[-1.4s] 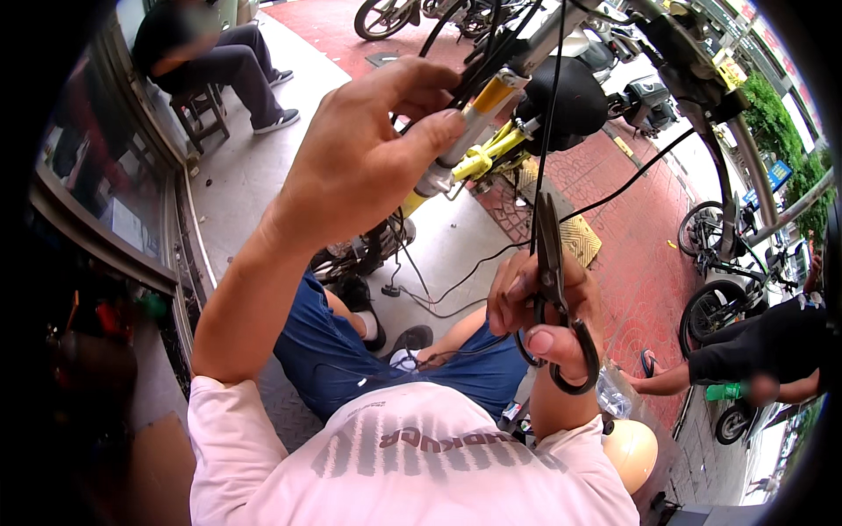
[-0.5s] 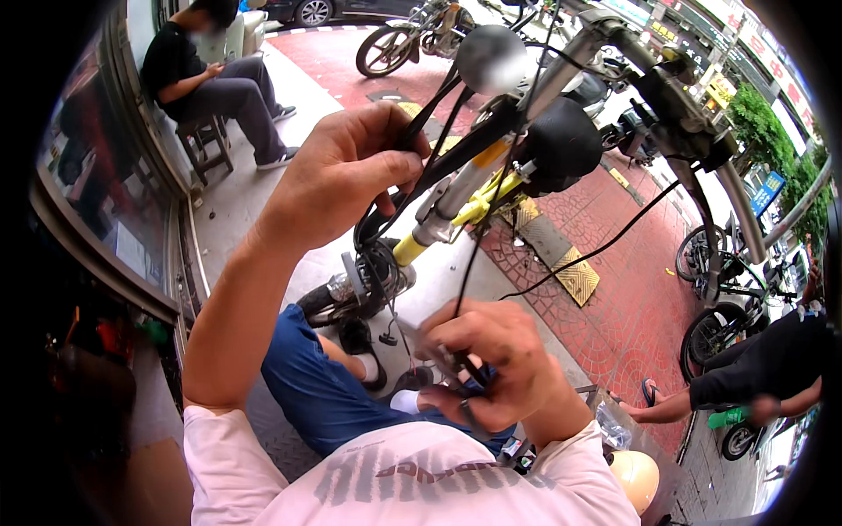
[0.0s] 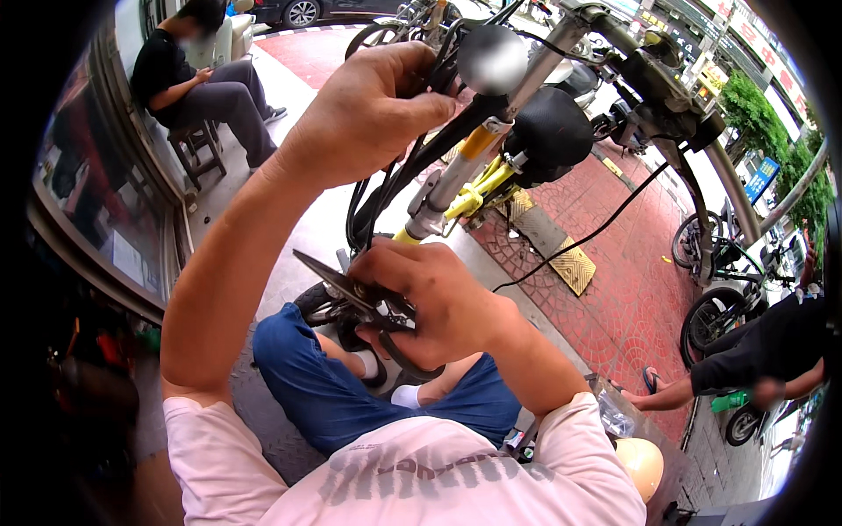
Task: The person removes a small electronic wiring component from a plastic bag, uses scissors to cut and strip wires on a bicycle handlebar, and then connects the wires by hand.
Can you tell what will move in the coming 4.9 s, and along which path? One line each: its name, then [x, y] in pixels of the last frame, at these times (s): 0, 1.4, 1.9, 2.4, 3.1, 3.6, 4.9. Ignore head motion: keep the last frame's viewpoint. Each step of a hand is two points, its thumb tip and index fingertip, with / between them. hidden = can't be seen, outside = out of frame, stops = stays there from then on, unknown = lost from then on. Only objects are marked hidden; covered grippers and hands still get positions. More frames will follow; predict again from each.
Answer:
black metal scissors: [368, 305] [440, 255] [457, 222] [507, 162] [488, 146] [498, 155] [461, 179]
black handlebar wire bundle: [428, 99] [395, 200] [393, 185] [406, 189] [420, 181] [414, 182] [400, 161]
left hand: [456, 105]/[451, 91] [372, 235]/[390, 223] [391, 218]/[406, 200] [406, 215]/[410, 209] [412, 222]/[419, 227] [414, 223]/[422, 228] [390, 203]/[400, 195]
right hand: [373, 329]/[363, 289] [422, 280]/[404, 202] [415, 225]/[435, 169] [465, 143]/[494, 102] [451, 126]/[479, 98] [458, 129]/[480, 101] [422, 179]/[440, 139]

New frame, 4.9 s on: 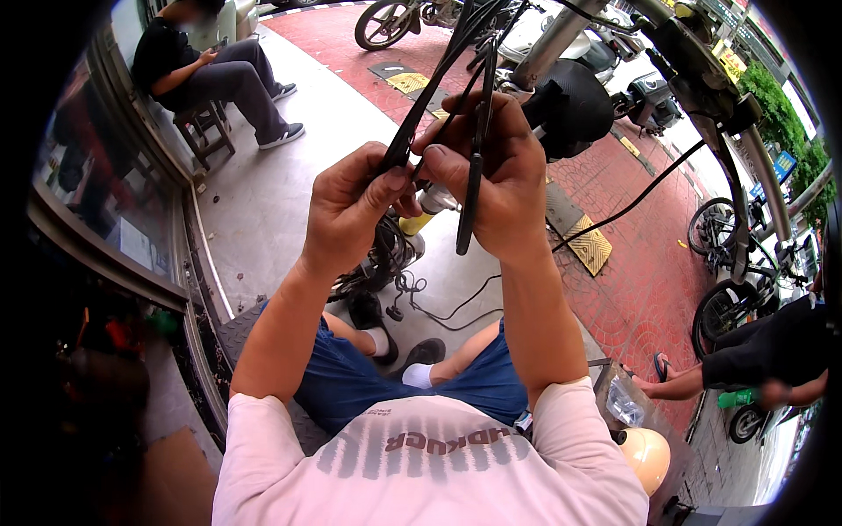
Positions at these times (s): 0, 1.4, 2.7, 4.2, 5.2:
black metal scissors: [478, 151] [493, 196] [478, 227] [513, 82] [555, 108]
left hand: [399, 177]/[410, 168] [411, 167]/[411, 165] [415, 163]/[419, 158] [405, 171]/[407, 166] [409, 167]/[408, 164]
right hand: [434, 150]/[454, 107] [447, 205]/[461, 154] [449, 253]/[469, 202] [464, 61]/[491, 32] [508, 87]/[548, 56]

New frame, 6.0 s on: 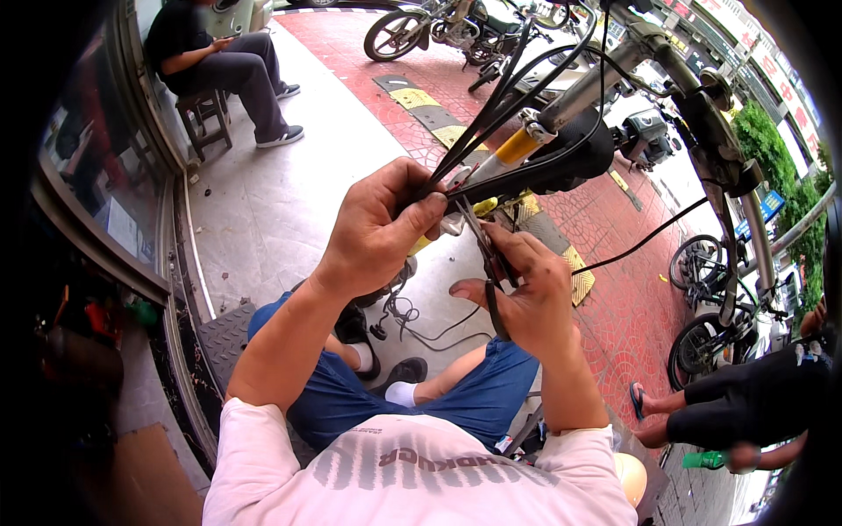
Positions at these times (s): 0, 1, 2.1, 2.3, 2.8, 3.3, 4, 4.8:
black metal scissors: [485, 260] [478, 249] [485, 286] [488, 289] [534, 244] [409, 288] outside [617, 383]
black handlebar wire bundle: [445, 168] [450, 167] [465, 174] [464, 173] [458, 174] [454, 172] [447, 166] [473, 174]
black cable with white connector: hidden hidden hidden hidden [507, 199] [393, 271] [626, 462] hidden
left hand: [440, 200]/[440, 195] [442, 201]/[445, 195] [489, 226]/[478, 220] [492, 226]/[480, 221] [489, 211]/[481, 207] [479, 200]/[475, 197] [453, 178]/[459, 172] [493, 213]/[493, 213]
right hand: [454, 295]/[487, 230] [446, 280]/[476, 220] [453, 303]/[477, 254] [458, 307]/[479, 266] [490, 262]/[499, 227] [388, 279]/[402, 265] unknown

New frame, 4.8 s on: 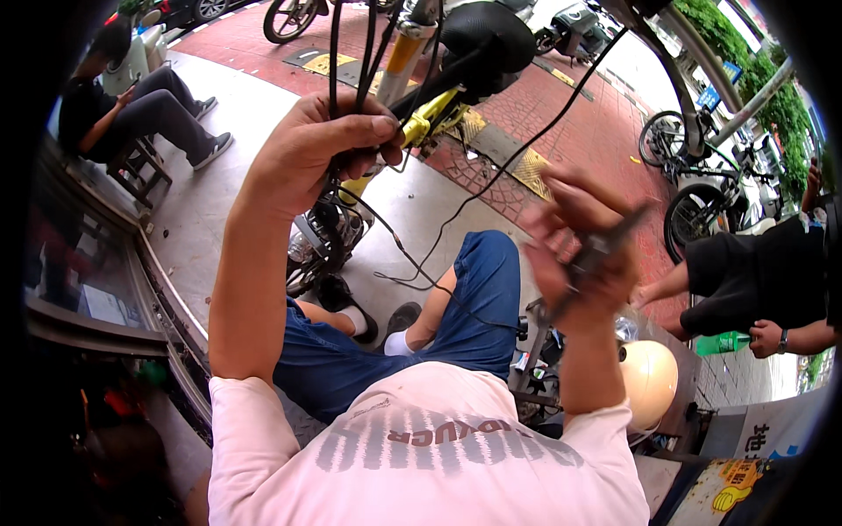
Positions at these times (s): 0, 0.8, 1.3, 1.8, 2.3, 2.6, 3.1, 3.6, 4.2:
black metal scissors: [592, 260] [598, 133] [527, 147] [502, 104] [502, 78] [502, 78] [502, 81] [506, 76] [502, 69]
black handlebar wire bundle: [349, 92] [509, 51] [509, 28] [504, 11] [504, 8] [496, 12] [498, 18] [506, 11] [505, 13]
left hand: [382, 120]/[388, 122] [516, 75]/[551, 41] [489, 31]/[512, 19] [483, 11]/[497, 3] [480, 11]/[497, 1] [475, 17]/[488, 8] [474, 17]/[496, 13] [488, 16]/[489, 2] [480, 20]/[489, 11]
right hand: [537, 242]/[565, 193] [519, 101]/[556, 90] [490, 148]/[483, 108] [435, 134]/[473, 56] [428, 106]/[490, 24] [428, 109]/[490, 18] [427, 110]/[493, 17] [432, 110]/[496, 23] [432, 97]/[499, 6]

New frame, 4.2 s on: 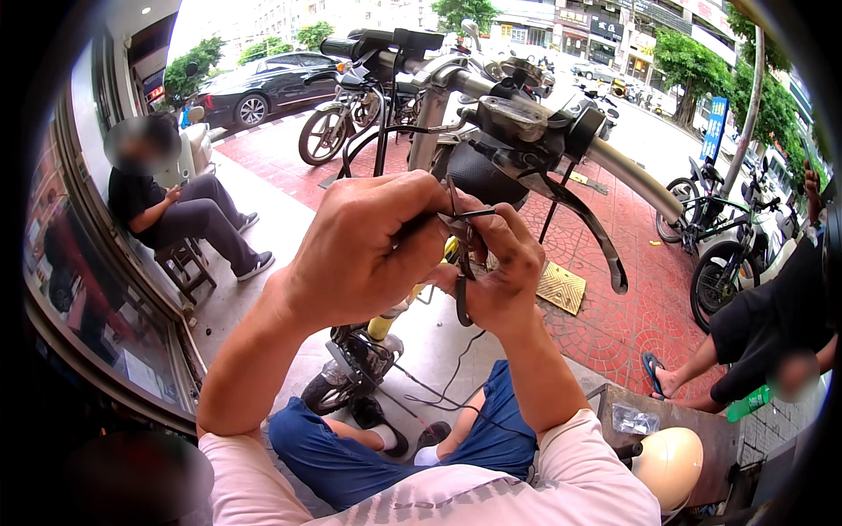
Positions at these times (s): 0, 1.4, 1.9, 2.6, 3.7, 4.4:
black metal scissors: [462, 250] [470, 256] [470, 257] [476, 277] [498, 295] [484, 298]
black handlebar wire bundle: [447, 217] [456, 231] [449, 219] [454, 233] [465, 238] [464, 237]
left hand: [429, 230]/[436, 218] [454, 237]/[445, 230] [443, 226]/[444, 223] [464, 244]/[450, 234] [455, 242]/[458, 231] [449, 245]/[452, 239]
right hand: [413, 281]/[455, 192] [429, 295]/[440, 216] [428, 292]/[455, 218] [433, 306]/[449, 240] [458, 326]/[472, 271] [444, 331]/[470, 271]

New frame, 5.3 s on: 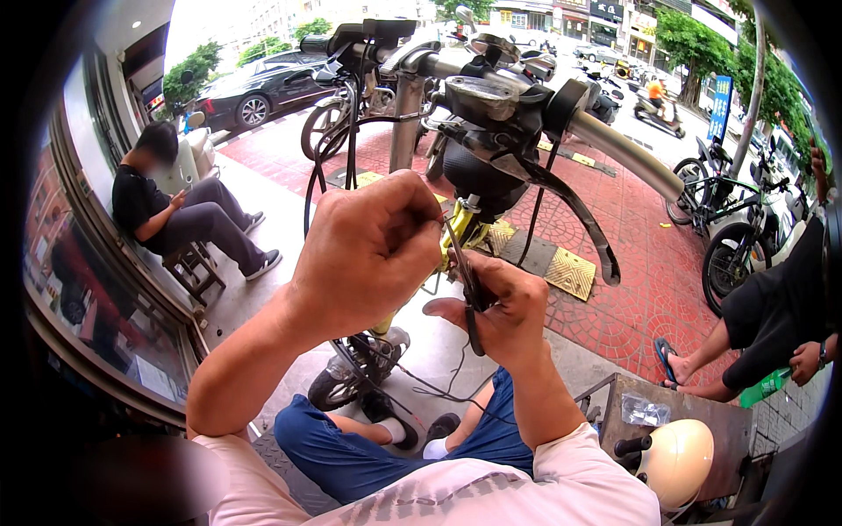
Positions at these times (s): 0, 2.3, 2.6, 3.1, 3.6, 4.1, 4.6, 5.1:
left hand: [422, 228]/[425, 226] [435, 236]/[423, 232] [438, 241]/[419, 238] [434, 244]/[416, 246] [430, 236]/[430, 232] [426, 239]/[428, 235] [428, 232]/[428, 222] [431, 229]/[429, 211]
right hand: [428, 310]/[457, 254] [433, 320]/[455, 272] [430, 326]/[449, 278] [422, 326]/[446, 273] [426, 323]/[449, 269] [434, 325]/[453, 274] [442, 328]/[450, 283] [425, 312]/[450, 256]

